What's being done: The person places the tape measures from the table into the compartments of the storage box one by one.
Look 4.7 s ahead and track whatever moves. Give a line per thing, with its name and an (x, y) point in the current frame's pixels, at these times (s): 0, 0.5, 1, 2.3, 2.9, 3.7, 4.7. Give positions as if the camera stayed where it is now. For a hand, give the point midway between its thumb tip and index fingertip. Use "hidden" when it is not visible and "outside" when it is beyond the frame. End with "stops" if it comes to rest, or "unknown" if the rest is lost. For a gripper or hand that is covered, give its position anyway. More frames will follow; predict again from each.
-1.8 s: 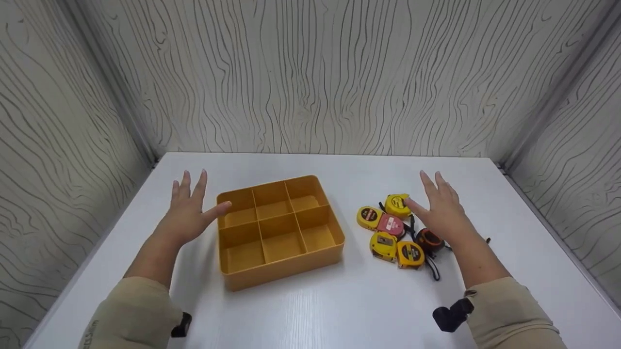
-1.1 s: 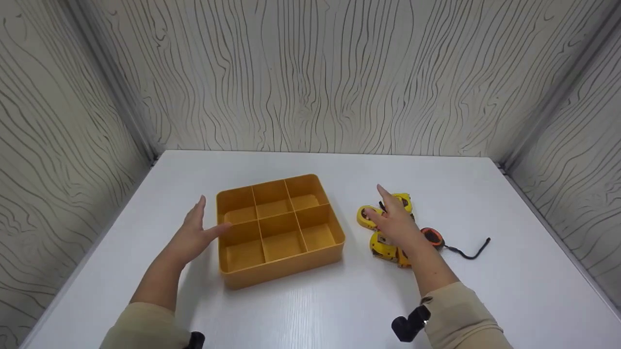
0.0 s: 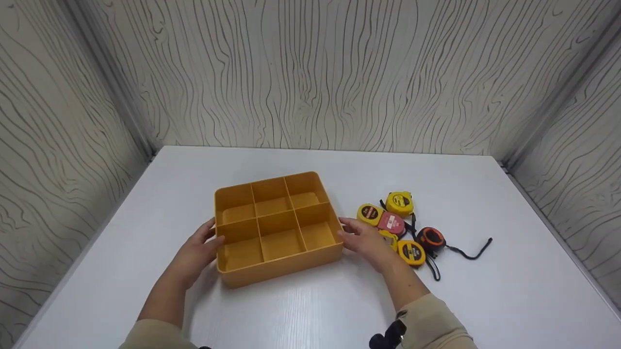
orange six-compartment storage box: (278, 227) (284, 228) (293, 232) (301, 239) stops
left hand: (231, 234) (239, 233) (247, 236) (255, 239) stops
right hand: (344, 233) (348, 237) (357, 252) (377, 250) (407, 235) (400, 245) (391, 253)

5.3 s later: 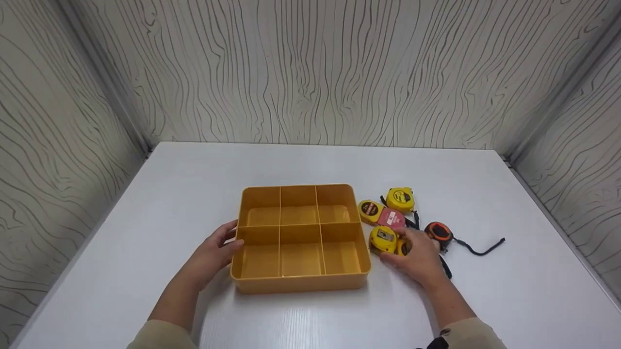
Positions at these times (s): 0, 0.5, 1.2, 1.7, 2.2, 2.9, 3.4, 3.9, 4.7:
yellow tape measure with metal clip: (384, 238) (395, 228) (407, 205) (410, 185) (386, 185) (342, 201) (335, 203) (333, 203) (330, 212)
right hand: (394, 248) (405, 238) (416, 216) (420, 197) (397, 196) (353, 211) (347, 213) (345, 212) (340, 219)

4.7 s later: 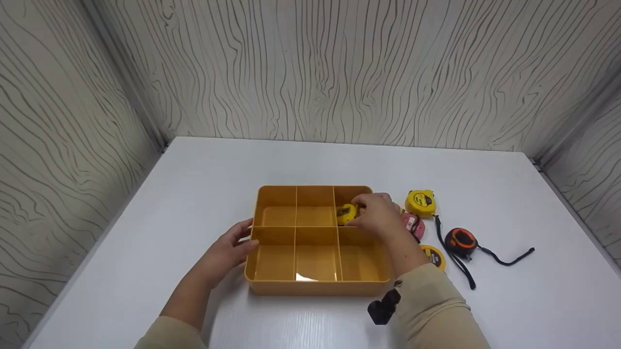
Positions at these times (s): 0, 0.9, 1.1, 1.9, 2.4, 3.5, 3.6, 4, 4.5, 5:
right hand: (357, 221) (374, 198) (386, 196) (400, 230) (378, 211) (344, 230) (348, 225) (357, 220) (389, 208) (429, 214)

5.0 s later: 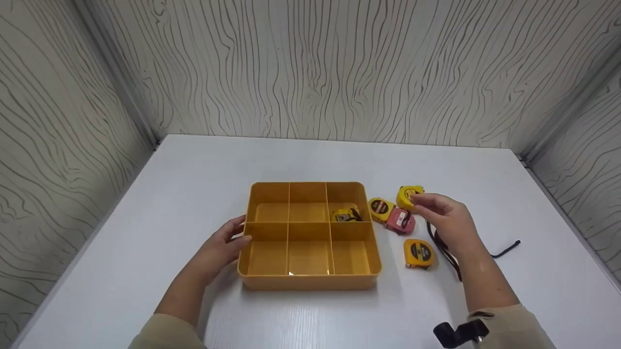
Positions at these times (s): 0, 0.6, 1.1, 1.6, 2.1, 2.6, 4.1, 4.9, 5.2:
orange-yellow tape measure with black label: (419, 254) (419, 254) (418, 253) (419, 251) (425, 240) (410, 229) (350, 248) (347, 251) (351, 258)
right hand: (419, 209) (435, 247) (422, 261) (424, 260) (431, 248) (417, 238) (358, 257) (353, 258) (353, 255)

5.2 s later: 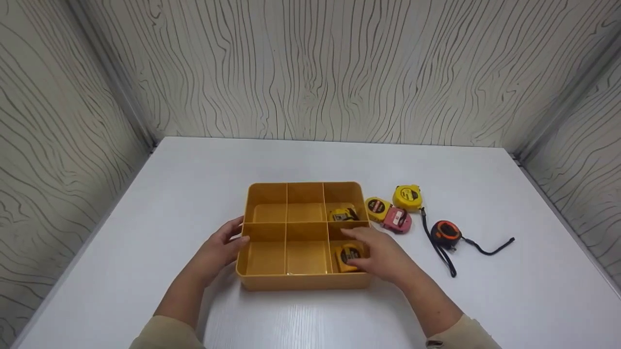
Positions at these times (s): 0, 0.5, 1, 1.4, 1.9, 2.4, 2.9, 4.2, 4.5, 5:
right hand: (350, 255) (354, 250) (373, 234) (392, 224) (442, 216) (477, 231) (476, 250) (461, 245) (458, 244) (453, 245)

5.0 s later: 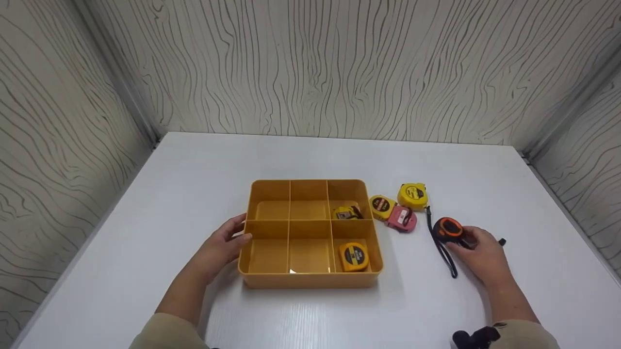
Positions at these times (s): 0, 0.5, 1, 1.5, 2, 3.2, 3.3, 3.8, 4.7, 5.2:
black and orange tape measure: (448, 230) (449, 230) (460, 219) (440, 206) (413, 192) (326, 194) (319, 195) (305, 196) (301, 205) (302, 208)
right hand: (459, 245) (461, 245) (470, 235) (454, 222) (428, 208) (342, 206) (336, 207) (322, 208) (318, 218) (321, 220)

